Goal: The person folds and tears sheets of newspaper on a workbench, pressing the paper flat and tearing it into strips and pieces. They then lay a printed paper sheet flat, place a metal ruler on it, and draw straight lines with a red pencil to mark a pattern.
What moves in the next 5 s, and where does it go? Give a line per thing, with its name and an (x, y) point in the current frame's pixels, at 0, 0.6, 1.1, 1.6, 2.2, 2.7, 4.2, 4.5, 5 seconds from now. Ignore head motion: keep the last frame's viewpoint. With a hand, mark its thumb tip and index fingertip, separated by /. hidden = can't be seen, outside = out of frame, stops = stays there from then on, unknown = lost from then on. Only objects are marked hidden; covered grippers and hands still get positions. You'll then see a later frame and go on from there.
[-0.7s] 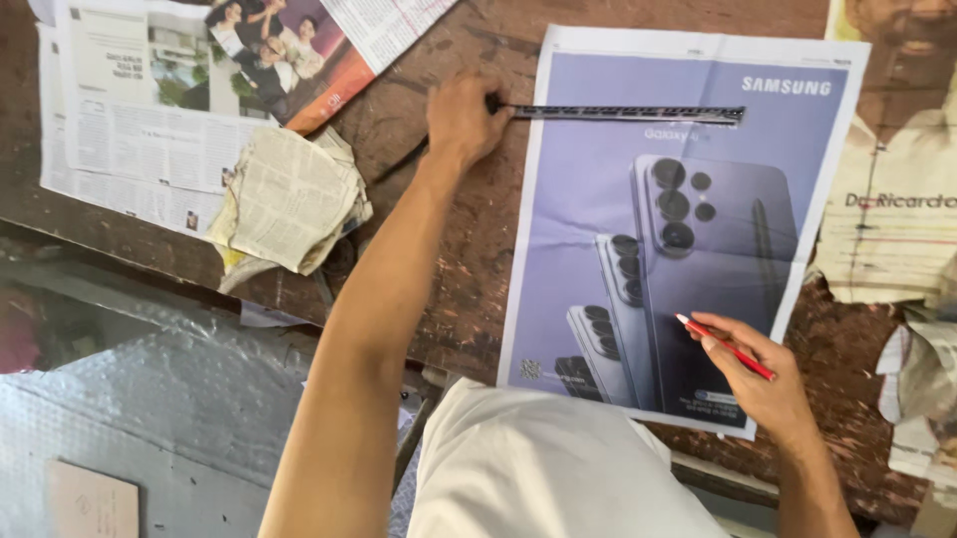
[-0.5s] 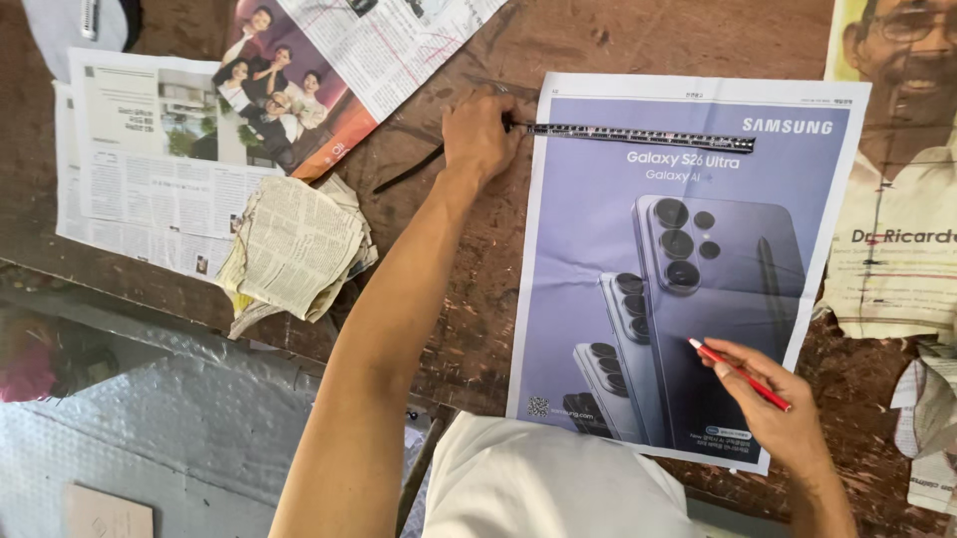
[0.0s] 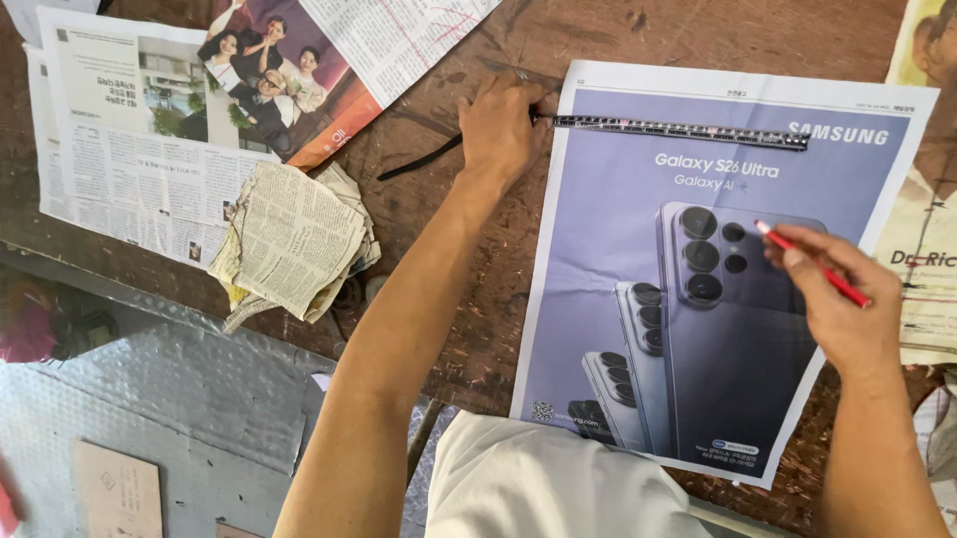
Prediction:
red pencil: (815, 265) (768, 209) (729, 178) (716, 174) (714, 175) (715, 173) (748, 181) (813, 210) (831, 202)
right hand: (789, 255)/(781, 230) (745, 199)/(740, 175) (709, 172)/(709, 149) (697, 170)/(696, 148) (697, 167)/(695, 148) (698, 169)/(693, 152) (730, 176)/(738, 140) (787, 182)/(786, 164) (805, 180)/(808, 164)

